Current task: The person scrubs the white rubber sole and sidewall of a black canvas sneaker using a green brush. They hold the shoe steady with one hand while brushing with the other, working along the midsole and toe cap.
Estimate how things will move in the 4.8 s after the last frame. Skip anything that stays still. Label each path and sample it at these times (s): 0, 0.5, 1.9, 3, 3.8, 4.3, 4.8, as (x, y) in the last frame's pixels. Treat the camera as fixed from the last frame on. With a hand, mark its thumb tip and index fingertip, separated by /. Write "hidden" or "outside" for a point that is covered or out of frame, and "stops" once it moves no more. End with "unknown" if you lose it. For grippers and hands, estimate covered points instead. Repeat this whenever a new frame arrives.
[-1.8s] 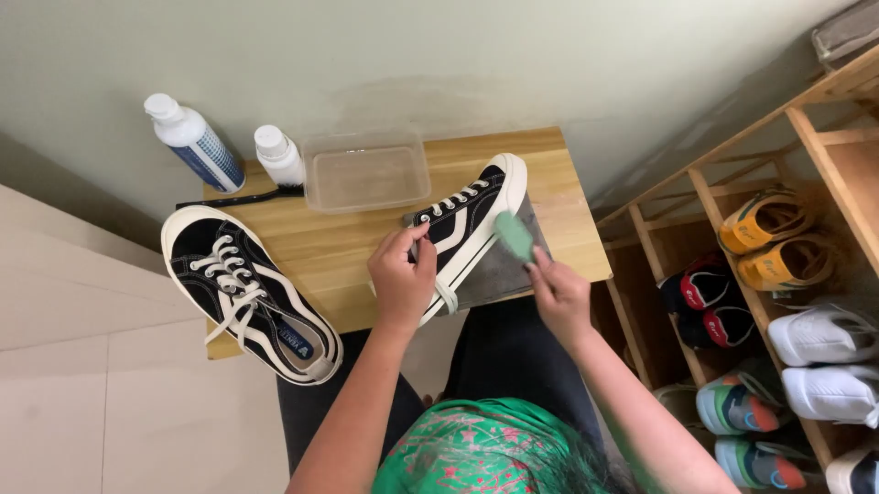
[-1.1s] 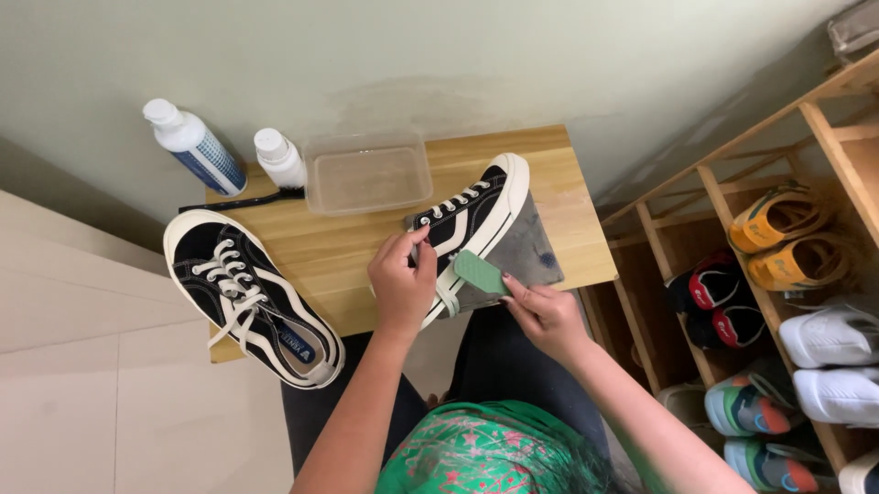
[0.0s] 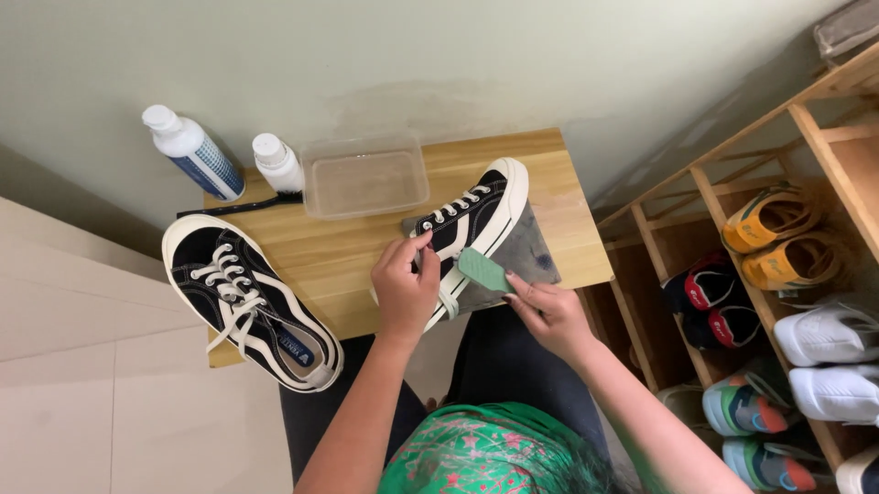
green shoe brush: (490, 274) (500, 261) (491, 285) (519, 236) (505, 265) (497, 283) (490, 281)
right hand: (510, 298)/(505, 283) (518, 285)/(517, 287) (516, 306)/(510, 291) (534, 264)/(536, 263) (528, 287)/(523, 272) (518, 306)/(515, 293) (519, 306)/(514, 290)

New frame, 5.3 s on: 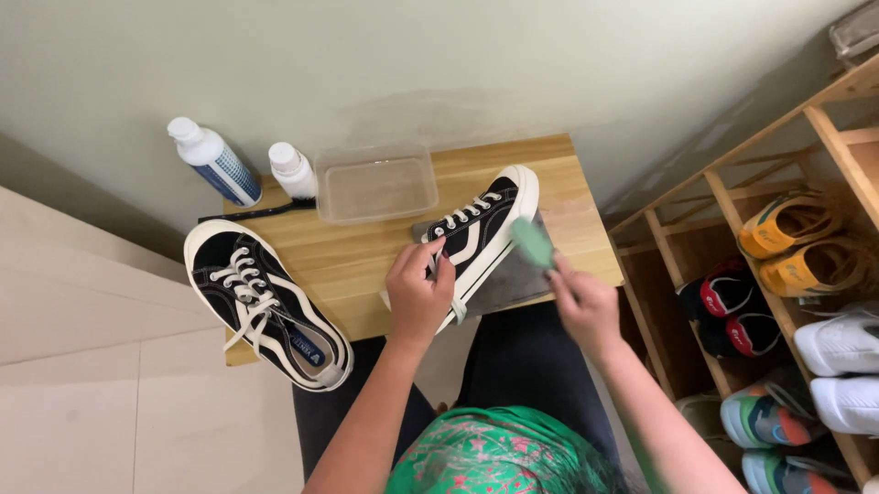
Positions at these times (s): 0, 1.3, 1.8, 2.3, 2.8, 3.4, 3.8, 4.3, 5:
green shoe brush: (537, 248) (507, 282) (513, 272) (519, 267) (529, 243) (522, 255) (500, 288) (492, 290) (515, 263)
left hand: (441, 255)/(448, 237) (442, 254)/(448, 237) (436, 253)/(445, 235) (435, 252)/(441, 233) (437, 254)/(447, 236) (429, 257)/(444, 234) (425, 253)/(441, 232) stops
right hand: (548, 277)/(550, 261) (528, 308)/(525, 289) (535, 300)/(532, 285) (532, 292)/(530, 283) (544, 275)/(542, 259) (541, 286)/(539, 279) (526, 310)/(520, 298) (516, 313)/(512, 303) (535, 286)/(535, 288)

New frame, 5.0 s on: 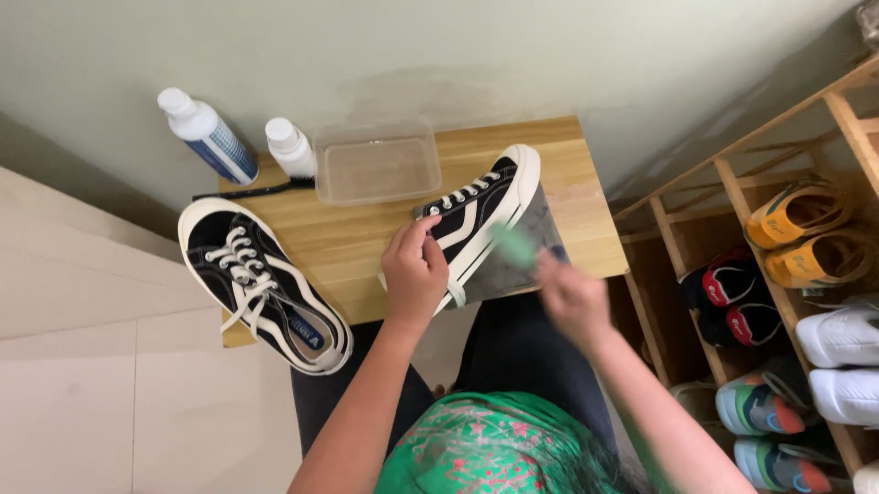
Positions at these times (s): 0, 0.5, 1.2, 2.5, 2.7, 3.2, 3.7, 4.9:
green shoe brush: (518, 248) (491, 274) (560, 208) (524, 236) (520, 246) (514, 255) (525, 242) (559, 211)
left hand: (423, 237)/(441, 215) (427, 240)/(443, 218) (444, 245)/(461, 228) (444, 248)/(460, 225) (449, 251)/(463, 229) (441, 247)/(455, 225) stops
right hand: (538, 272)/(538, 274) (514, 298)/(511, 286) (570, 237)/(570, 226) (546, 268)/(543, 249) (538, 277)/(535, 255) (541, 283)/(536, 268) (550, 270)/(543, 253) (577, 242)/(577, 221)

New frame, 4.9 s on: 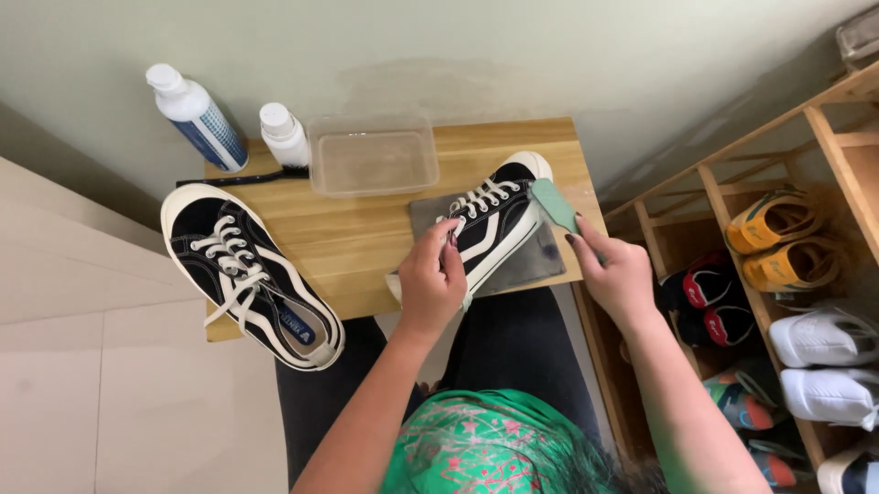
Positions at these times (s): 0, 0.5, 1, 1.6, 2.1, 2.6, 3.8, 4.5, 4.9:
green shoe brush: (559, 211) (537, 228) (500, 264) (509, 263) (499, 265) (515, 242) (501, 266) (542, 220) (511, 258)
left hand: (447, 245)/(459, 224) (443, 244)/(456, 221) (435, 241)/(447, 217) (430, 234)/(443, 213) stops
right hand: (576, 244)/(576, 223) (558, 260)/(556, 244) (522, 290)/(519, 273) (530, 285)/(527, 270) (513, 292)/(513, 273) (532, 270)/(529, 265) (521, 291)/(519, 276) (549, 252)/(551, 237) (529, 283)/(527, 266)

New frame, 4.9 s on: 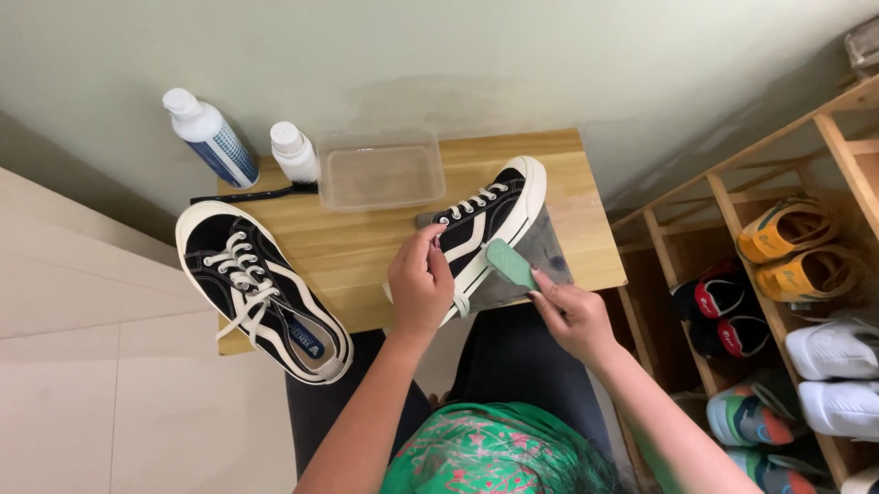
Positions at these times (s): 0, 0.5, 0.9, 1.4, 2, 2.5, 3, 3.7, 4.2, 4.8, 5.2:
green shoe brush: (516, 269) (524, 263) (549, 236) (531, 257) (557, 227) (551, 228) (549, 233) (528, 269) (552, 247) (558, 229) (538, 258)
left hand: (429, 246)/(445, 224) (432, 247)/(448, 226) (431, 245)/(447, 226) (432, 246)/(449, 227) (434, 248)/(452, 229) (433, 247)/(452, 227) (436, 250)/(455, 231) (435, 250)/(454, 231) (447, 253)/(465, 236) (446, 254)/(465, 236) (438, 250)/(455, 233)
right hand: (535, 294)/(533, 278) (542, 291)/(538, 278) (563, 265)/(561, 251) (544, 280)/(544, 266) (565, 252)/(561, 257) (566, 247)/(565, 269) (566, 247)/(568, 272) (551, 266)/(548, 290) (570, 256)/(574, 278) (576, 239)/(573, 251) (553, 264)/(557, 281)

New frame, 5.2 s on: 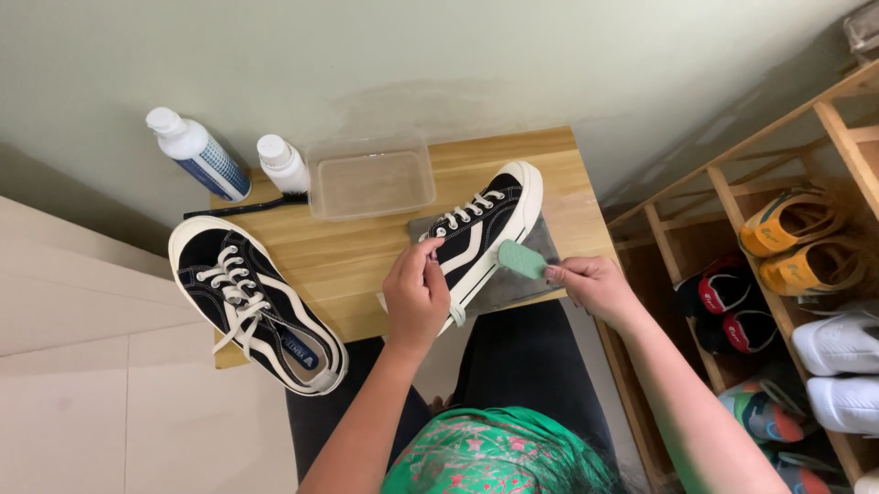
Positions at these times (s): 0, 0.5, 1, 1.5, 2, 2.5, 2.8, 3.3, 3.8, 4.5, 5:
green shoe brush: (530, 262) (536, 247) (528, 258) (521, 259) (510, 268) (528, 254) (510, 274) (510, 272) (526, 252) (540, 233) (525, 258)
right hand: (545, 267)/(550, 284) (552, 254)/(555, 275) (543, 264)/(544, 279) (535, 266)/(541, 284) (530, 273)/(536, 295) (543, 262)/(549, 278) (531, 283)/(538, 300) (531, 282)/(534, 291) (543, 262)/(544, 280) (555, 246)/(559, 272) (541, 263)/(546, 281)

